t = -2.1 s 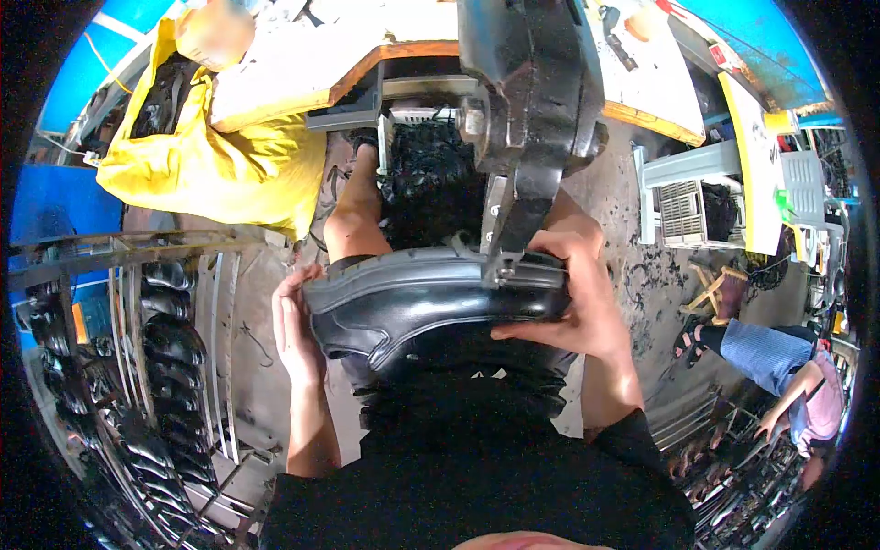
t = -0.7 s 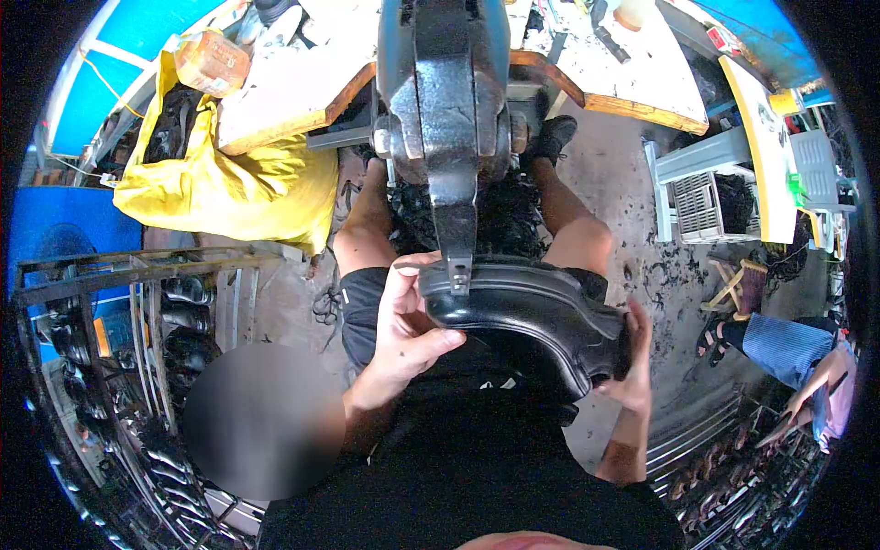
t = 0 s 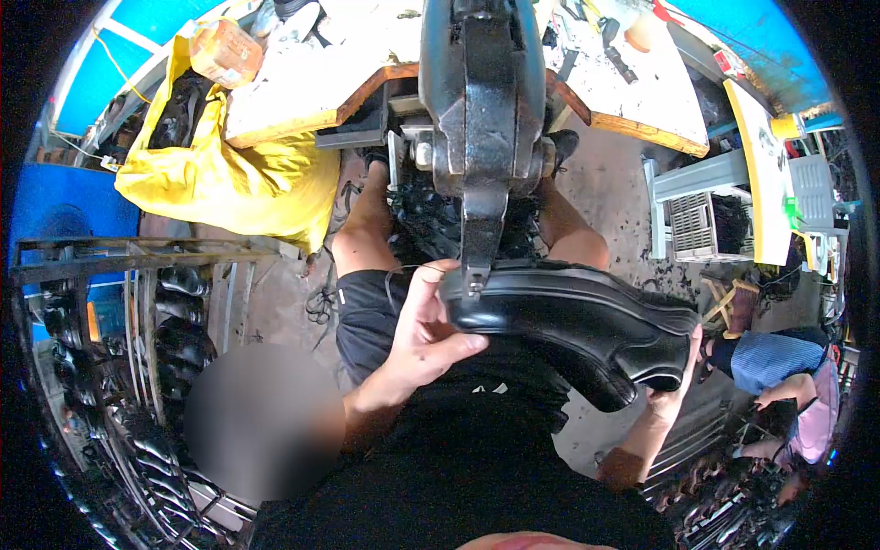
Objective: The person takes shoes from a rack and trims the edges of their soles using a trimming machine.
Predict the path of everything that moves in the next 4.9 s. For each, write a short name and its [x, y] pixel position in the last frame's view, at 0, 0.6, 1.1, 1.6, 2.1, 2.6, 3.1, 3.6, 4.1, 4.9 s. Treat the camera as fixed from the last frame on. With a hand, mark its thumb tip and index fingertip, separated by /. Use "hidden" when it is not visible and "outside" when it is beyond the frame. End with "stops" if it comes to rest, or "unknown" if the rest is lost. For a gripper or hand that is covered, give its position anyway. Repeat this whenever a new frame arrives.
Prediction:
black leather shoe: [577, 327] [580, 339] [583, 352] [553, 338] [444, 318] [511, 329] [500, 331] [414, 325] [420, 324] [484, 334]
left hand: [485, 340]/[458, 264] [489, 347]/[475, 264] [451, 337]/[434, 267] [406, 337]/[406, 289] [323, 330]/[318, 286] [356, 329]/[347, 263] [334, 318]/[334, 266] [278, 339]/[271, 287] [357, 373]/[302, 259] [458, 388]/[454, 264]
right hand: [669, 390]/[692, 317] [700, 351]/[681, 329] [733, 345]/[715, 326] [708, 345]/[714, 281] [548, 395]/[619, 245] [665, 341]/[686, 278] [593, 368]/[667, 264] [520, 380]/[564, 247] [503, 381]/[516, 260] [517, 369]/[538, 279]

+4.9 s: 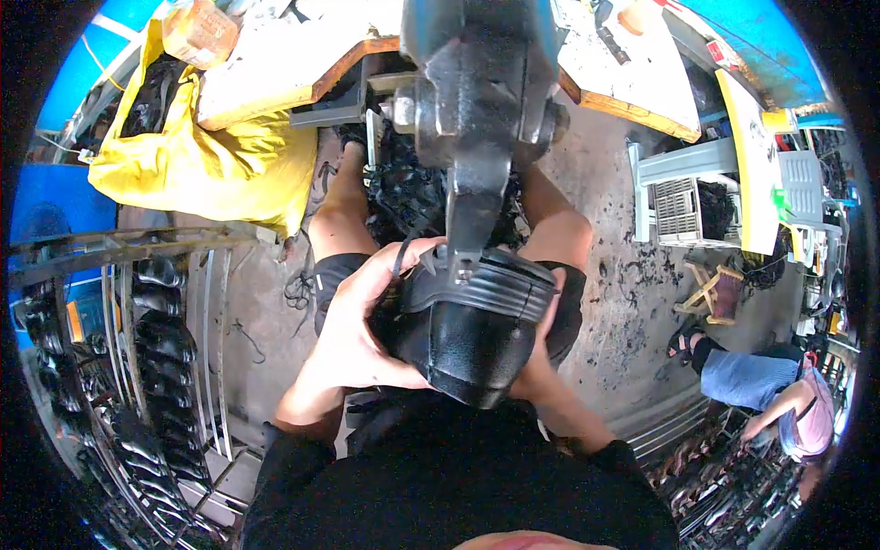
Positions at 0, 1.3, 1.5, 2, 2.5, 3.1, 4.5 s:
black leather shoe: [470, 323] [470, 325] [476, 327] [507, 306] [326, 342] [192, 445] hidden
black leather shoe: hidden hidden hidden hidden [139, 450] [139, 450] [353, 296]
left hand: [444, 384]/[436, 247] [458, 366]/[440, 265] [466, 393]/[438, 269] [449, 320]/[443, 255] [358, 429]/[314, 392] [221, 467]/[219, 460] [279, 424]/[278, 352]
right hand: [506, 360]/[527, 263] [532, 381]/[517, 279] [561, 379]/[512, 279] [530, 314]/[540, 251] [347, 318]/[364, 263] [316, 331]/[313, 301] [437, 396]/[442, 318]

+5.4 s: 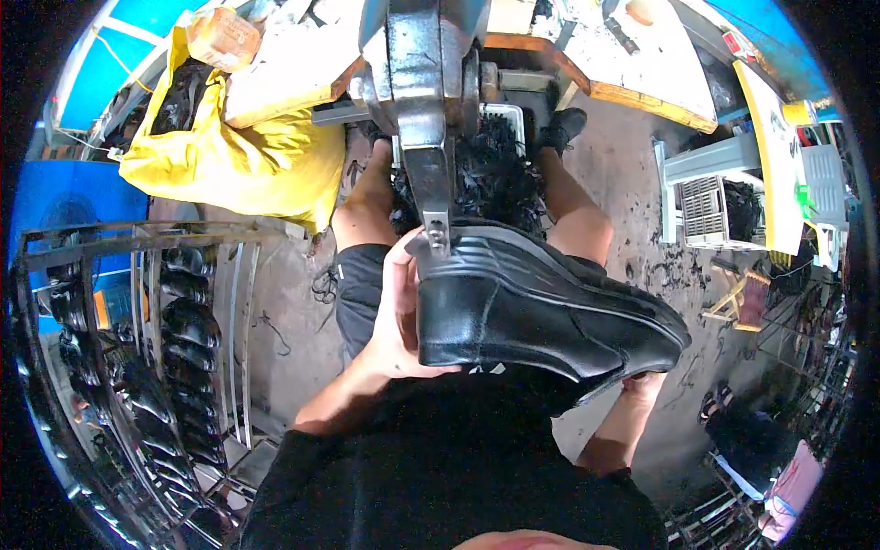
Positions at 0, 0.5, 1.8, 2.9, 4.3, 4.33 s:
black leather shoe: [539, 313] [555, 317] [409, 287] [431, 282] [549, 306] [542, 304]
left hand: [466, 370]/[421, 233] [456, 351]/[408, 241] [306, 306]/[290, 278] [427, 319]/[423, 215] [403, 305]/[375, 238] [408, 306]/[382, 238]
right hand: [646, 342]/[648, 311] [687, 374]/[703, 314] [520, 310]/[542, 221] [460, 319]/[475, 221] [633, 402]/[695, 298] [647, 404]/[704, 294]

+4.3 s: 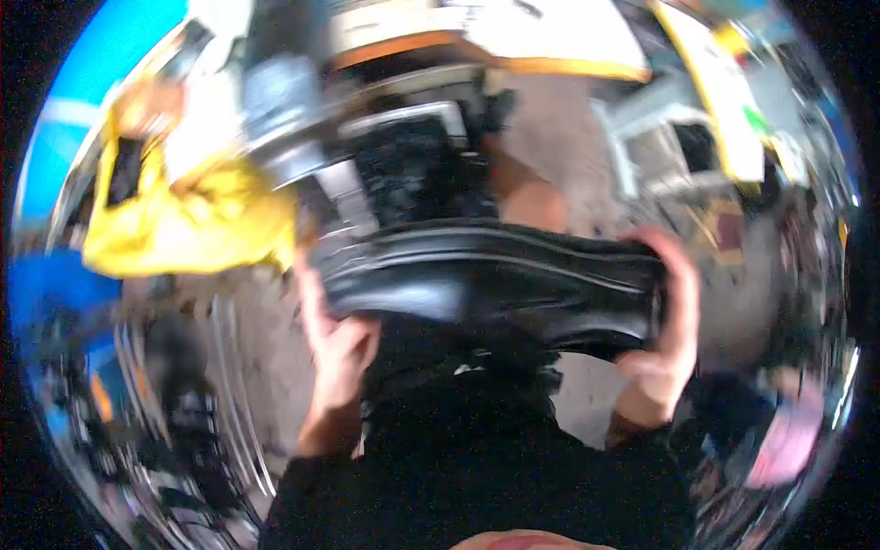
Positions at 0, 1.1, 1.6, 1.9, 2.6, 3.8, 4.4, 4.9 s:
black leather shoe: [488, 289] [503, 295] [527, 294] [503, 297] [459, 297] [333, 312] [376, 294] [349, 301]
left hand: [366, 322]/[327, 262] [357, 318]/[338, 245] [381, 322]/[360, 246] [348, 324]/[331, 249] [325, 334]/[309, 274] [241, 361]/[230, 316] [287, 335]/[236, 267] [268, 344]/[222, 291]
right hand: [624, 363]/[659, 237] [676, 274]/[652, 250] [691, 286]/[668, 258] [677, 274]/[667, 259] [652, 294]/[649, 209] [436, 362]/[420, 202] [491, 356]/[522, 201] [439, 355]/[439, 203]

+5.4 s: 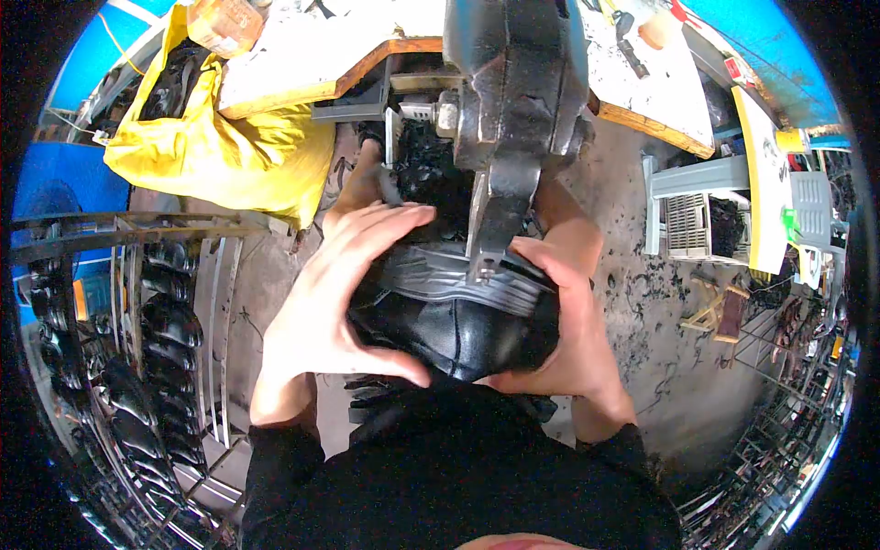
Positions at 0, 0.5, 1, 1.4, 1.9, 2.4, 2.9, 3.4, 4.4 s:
black leather shoe: [454, 313] [460, 319] [463, 323] [491, 325] [513, 330] [485, 296] [190, 409] [138, 428] hidden
left hand: [424, 375]/[418, 220] [423, 380]/[424, 237] [428, 366]/[424, 245] [443, 361]/[443, 259] [475, 369]/[457, 257] [431, 339]/[427, 273] [246, 436]/[215, 433] [147, 431]/[155, 435] [298, 421]/[301, 422]
right hand: [486, 371]/[521, 246] [476, 382]/[534, 260] [493, 377]/[501, 301] [570, 385]/[556, 311] [624, 411]/[598, 331] [562, 375]/[542, 303] [293, 426]/[260, 381] [315, 379]/[301, 348] [333, 328]/[332, 312]

